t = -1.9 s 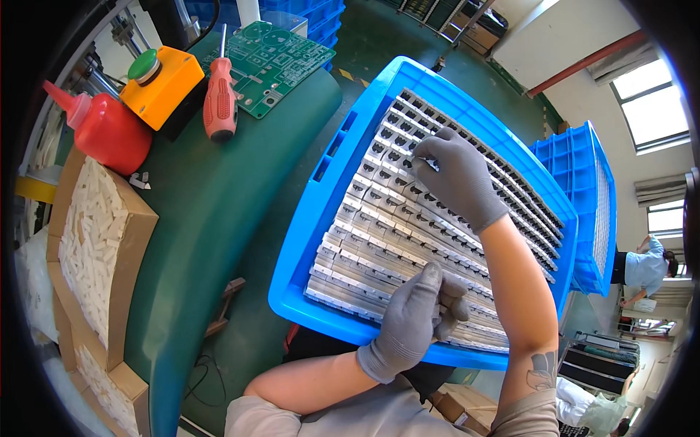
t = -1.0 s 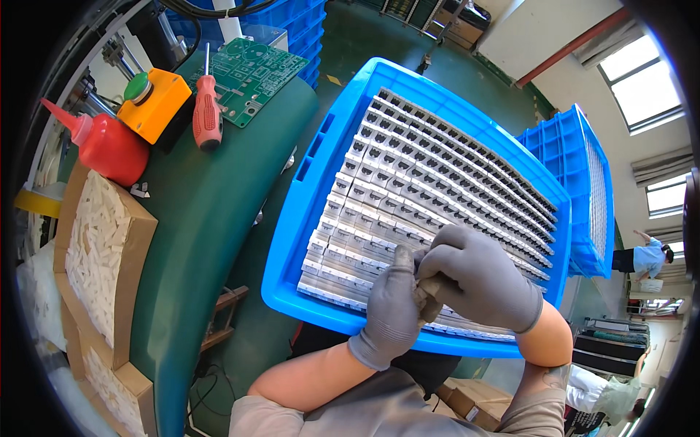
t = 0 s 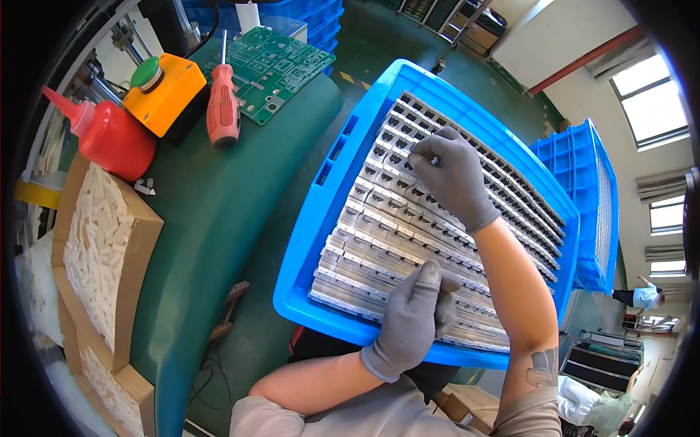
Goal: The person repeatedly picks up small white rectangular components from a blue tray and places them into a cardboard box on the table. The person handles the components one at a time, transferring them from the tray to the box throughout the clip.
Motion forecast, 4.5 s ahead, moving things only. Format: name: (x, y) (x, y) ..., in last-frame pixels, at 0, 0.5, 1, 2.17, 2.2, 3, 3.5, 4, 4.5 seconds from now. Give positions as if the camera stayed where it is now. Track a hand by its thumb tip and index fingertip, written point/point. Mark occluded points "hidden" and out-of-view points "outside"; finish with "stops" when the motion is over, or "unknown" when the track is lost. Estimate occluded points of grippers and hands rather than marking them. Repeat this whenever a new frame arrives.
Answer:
left hand: (426, 264)/(455, 287) (430, 265)/(459, 288) (404, 257)/(456, 276) (421, 260)/(461, 279) (422, 261)/(462, 280) stops
right hand: (416, 159)/(416, 157) (414, 160)/(412, 153) (443, 240)/(434, 227) (400, 150)/(403, 146) (400, 150)/(402, 146) (405, 154)/(397, 149) (391, 149)/(386, 140) (386, 172)/(385, 152) (384, 175)/(384, 153)

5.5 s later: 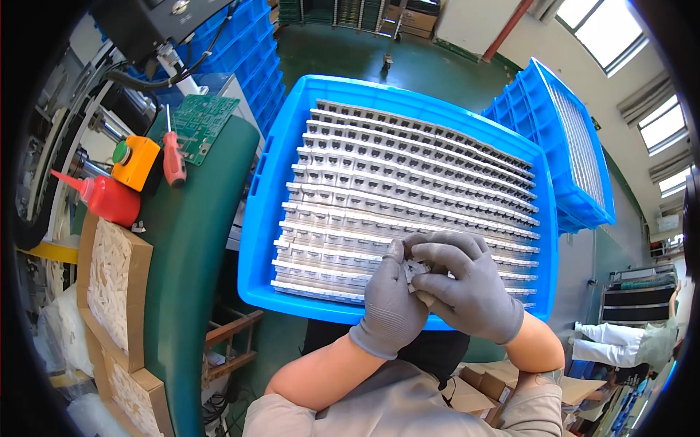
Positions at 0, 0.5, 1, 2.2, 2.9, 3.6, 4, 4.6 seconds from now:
bunch of small white components: (416, 271) hidden hidden hidden hidden (486, 280) stops
small white rectangular component: hidden (470, 293) (517, 275) hidden (531, 198) hidden hidden hidden
left hand: (390, 243)/(426, 237) (457, 252)/(482, 260) (489, 246)/(497, 269) (498, 253)/(499, 279) (497, 257)/(498, 283) (485, 240)/(501, 269) (481, 241)/(498, 267) (487, 244)/(500, 271)
right hand: (426, 291)/(425, 284) (472, 296)/(482, 287) (515, 282)/(525, 278) (530, 242)/(533, 237) (536, 199)/(536, 201) (527, 231)/(526, 217) (497, 279)/(500, 269) (539, 197)/(540, 194)

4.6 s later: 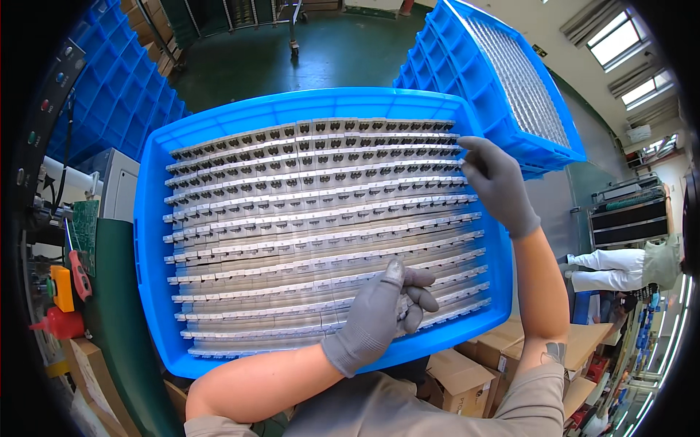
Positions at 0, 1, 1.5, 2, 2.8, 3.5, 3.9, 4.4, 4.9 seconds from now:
small white rectangular component: hidden hidden hidden hidden hidden (388, 280) (454, 149) (444, 161) hidden
right hand: (466, 167)/(466, 163) (467, 166)/(461, 161) (466, 175)/(458, 167) (467, 173)/(458, 167) (462, 183)/(455, 170) (406, 292)/(408, 280) (459, 155)/(460, 151) (447, 162)/(448, 160) (458, 168)/(452, 164)

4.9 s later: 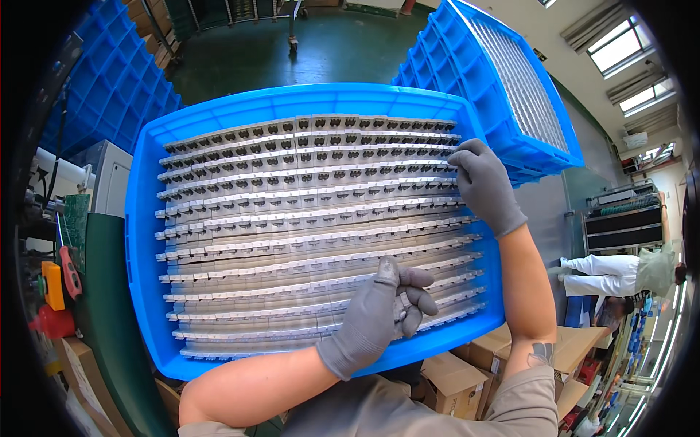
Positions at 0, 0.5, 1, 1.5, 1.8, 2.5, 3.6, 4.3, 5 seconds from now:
small white rectangular component: hidden hidden (406, 292) (412, 278) (443, 165) (434, 165) hidden hidden hidden
small white rectangular component: hidden hidden hidden hidden hidden hidden (415, 278) (440, 167) (422, 164)
left hand: (385, 257)/(426, 281) (385, 253)/(430, 276) (388, 254)/(425, 276) (397, 258)/(423, 280) (401, 262)/(424, 284) (403, 265)/(425, 286) (398, 254)/(429, 278) (405, 265)/(422, 288) (410, 268)/(426, 291)
right hand: (459, 169)/(453, 165) (453, 183)/(445, 173) (416, 296)/(408, 284) (428, 271)/(425, 264) (450, 168)/(450, 165) (442, 165)/(439, 160) (421, 284)/(419, 273) (445, 171)/(445, 168) (432, 167)/(427, 162)

